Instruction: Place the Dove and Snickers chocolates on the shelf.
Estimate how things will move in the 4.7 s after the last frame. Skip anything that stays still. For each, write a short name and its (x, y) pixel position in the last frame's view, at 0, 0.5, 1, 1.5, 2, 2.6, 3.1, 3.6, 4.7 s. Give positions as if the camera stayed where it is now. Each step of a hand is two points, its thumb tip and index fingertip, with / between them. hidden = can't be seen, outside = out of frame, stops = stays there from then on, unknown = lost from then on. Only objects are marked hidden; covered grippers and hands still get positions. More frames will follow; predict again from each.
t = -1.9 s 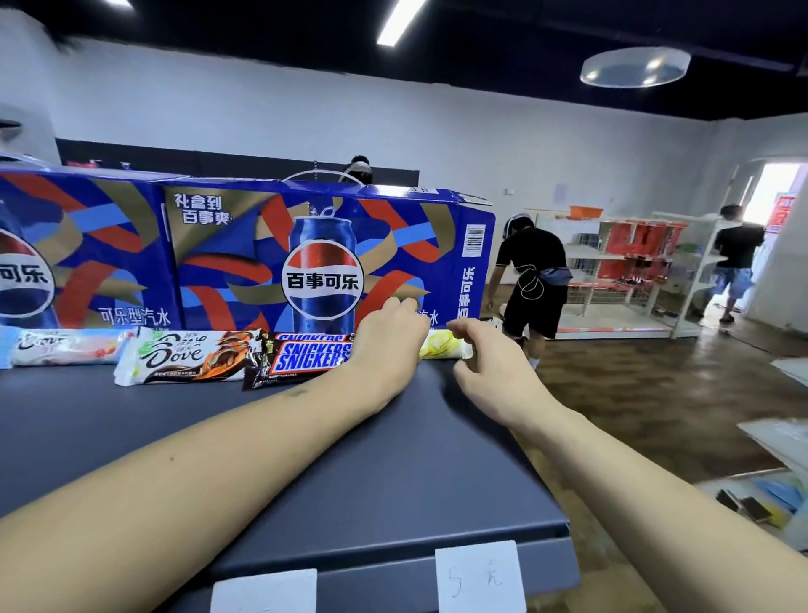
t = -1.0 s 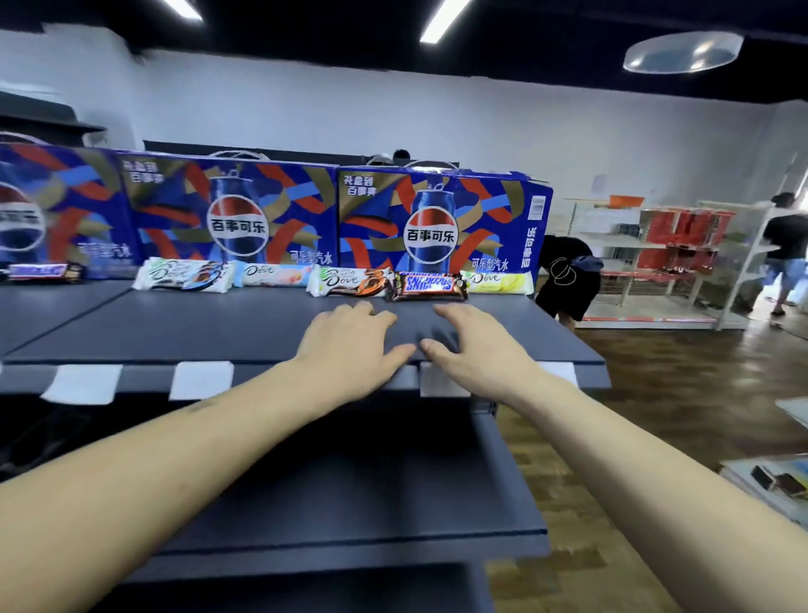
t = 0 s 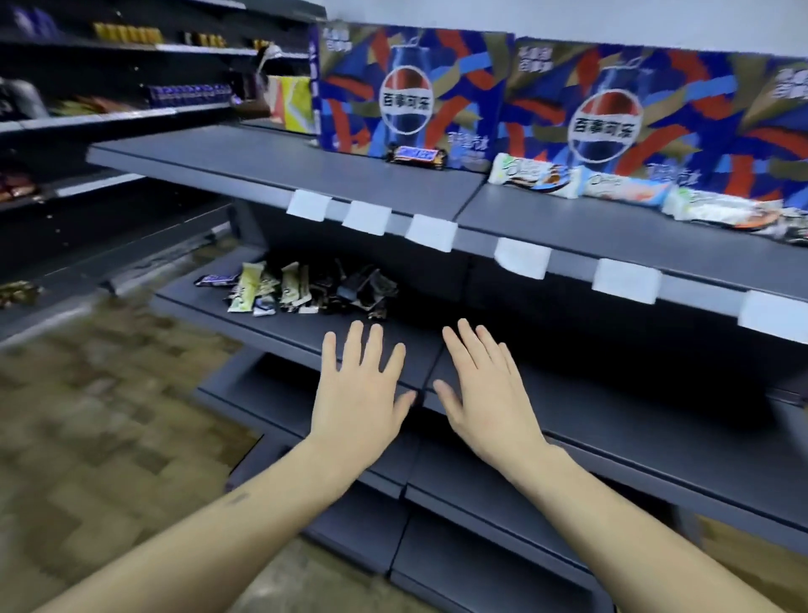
white and brown Dove bar: hidden (359, 299) (359, 299) (357, 314) (355, 321) (362, 346) (365, 353) (378, 362) (675, 354)
small Snickers bar: hidden (377, 308) (377, 308) (386, 319) (394, 331) (386, 332) (406, 350) (429, 362) (770, 303)
left hand: (411, 394)/(395, 345) (345, 350)/(344, 321) (364, 331)/(360, 315) (355, 346)/(355, 342) (374, 347)/(357, 335) (358, 346)/(369, 336) (359, 357)/(376, 342) (368, 375)/(378, 359) (603, 367)/(635, 307)
right hand: (437, 377)/(448, 322) (357, 349)/(371, 320) (373, 329)/(377, 307) (376, 331)/(389, 325) (389, 330)/(395, 318) (392, 330)/(389, 324) (402, 353)/(408, 341) (425, 365)/(431, 348) (764, 329)/(769, 277)

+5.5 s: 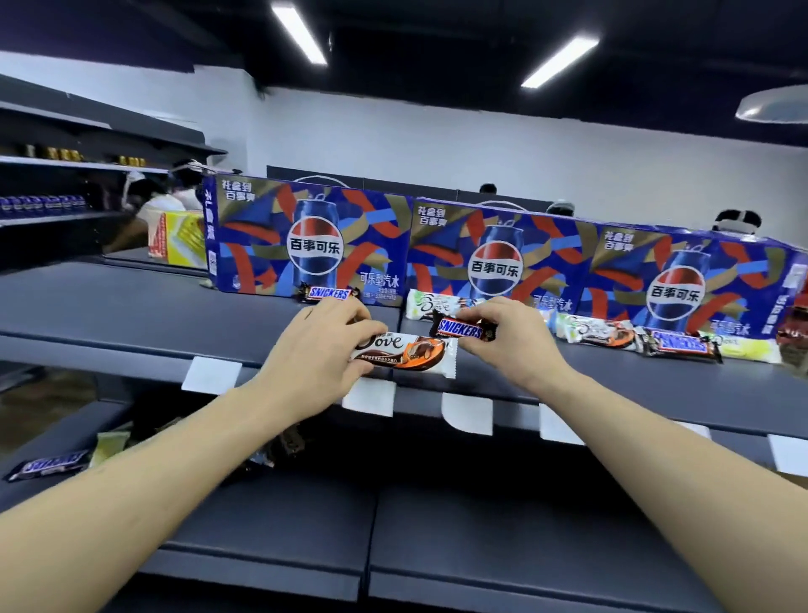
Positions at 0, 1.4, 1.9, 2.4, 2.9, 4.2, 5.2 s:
white and brown Dove bar: (401, 353) (341, 314) (366, 316) (455, 328) (567, 355) (610, 335) (601, 336)
small Snickers bar: (462, 329) (380, 300) stops
left hand: (373, 365)/(383, 327) (317, 316)/(329, 292) (339, 321)/(352, 296) (434, 332)/(446, 305) (555, 359)/(561, 331) (592, 339)/(592, 322) (550, 431)/(520, 386)
right hand: (459, 340)/(456, 316) (379, 303)/(379, 289) (411, 307)/(405, 294) (505, 335)/(498, 333) (624, 349)/(604, 343) (654, 327)/(639, 315) (584, 426)/(571, 376)

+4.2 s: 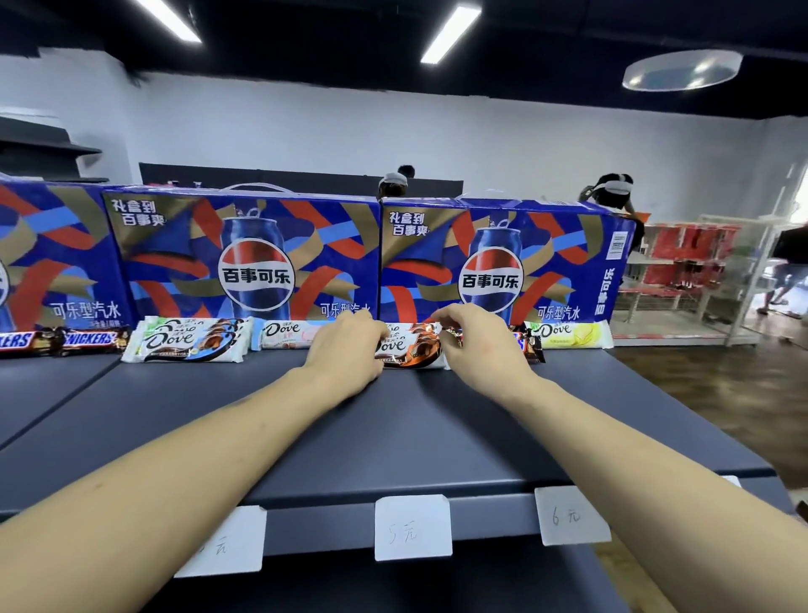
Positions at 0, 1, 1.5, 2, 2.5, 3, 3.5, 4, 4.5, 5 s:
left hand: (379, 356)/(384, 332) (149, 579)/(145, 489) outside outside outside outside outside outside outside outside
right hand: (445, 333)/(433, 318) (178, 574)/(222, 461) outside outside outside outside outside outside outside outside

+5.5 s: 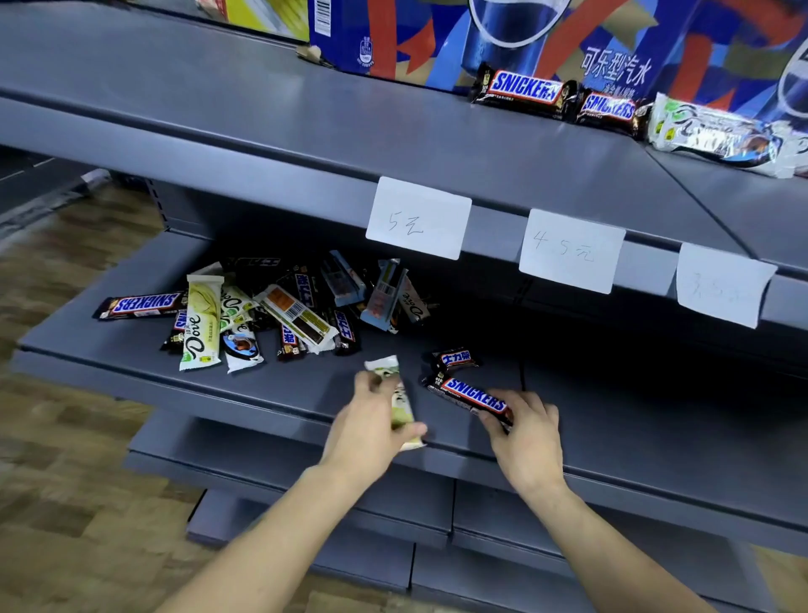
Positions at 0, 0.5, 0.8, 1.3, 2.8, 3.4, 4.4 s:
yellow Dove bar: (395, 402) (426, 422) (433, 435) (590, 531) outside outside outside
long Snickers bar: (473, 397) (488, 404) (507, 412) (658, 467) outside outside outside
left hand: (421, 420)/(398, 373) (405, 406)/(427, 371) (406, 450)/(409, 416) (572, 568)/(561, 492) outside outside outside
right hand: (484, 411)/(492, 389) (502, 419)/(510, 399) (520, 430)/(528, 404) (665, 490)/(671, 444) outside outside outside

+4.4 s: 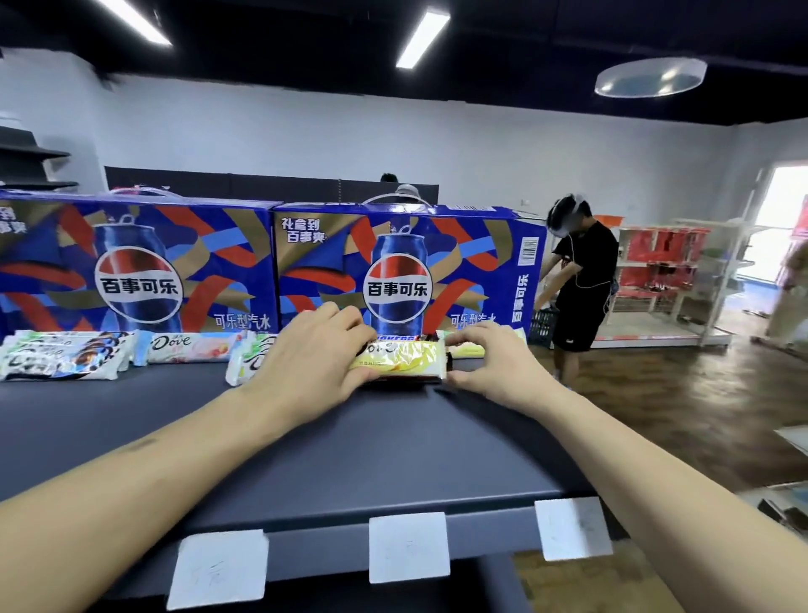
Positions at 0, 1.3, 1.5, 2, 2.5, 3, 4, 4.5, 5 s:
yellow Dove bar: (398, 358) (487, 347) stops
long Snickers bar: (452, 359) (392, 369) stops
left hand: (378, 374)/(366, 345) (474, 350)/(468, 339) (484, 355)/(471, 343) (393, 421)/(357, 381) outside unknown
right hand: (442, 378)/(441, 343) (534, 341)/(513, 323) (523, 348)/(509, 330) (425, 414)/(424, 364) outside outside outside outside outside

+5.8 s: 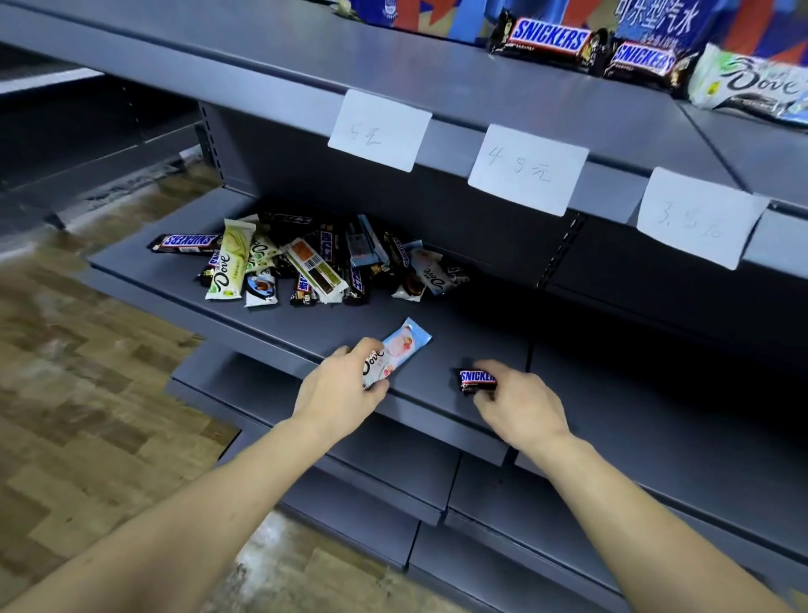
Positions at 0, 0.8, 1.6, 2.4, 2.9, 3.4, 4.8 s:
small Snickers bar: (480, 380) (542, 420) outside outside (674, 60) (660, 48) (724, 44)
blue and pink Dove bar: (393, 353) (440, 393) (720, 535) (757, 97) (622, 59) (624, 57) outside
left hand: (386, 374)/(380, 344) (407, 400)/(419, 355) (595, 516)/(653, 429) (638, 136)/(703, 17) (557, 80)/(592, 10) (562, 76)/(588, 26) outside
right hand: (483, 387)/(474, 356) (532, 433)/(547, 408) outside outside (669, 92)/(670, 58) (640, 77)/(653, 45) outside

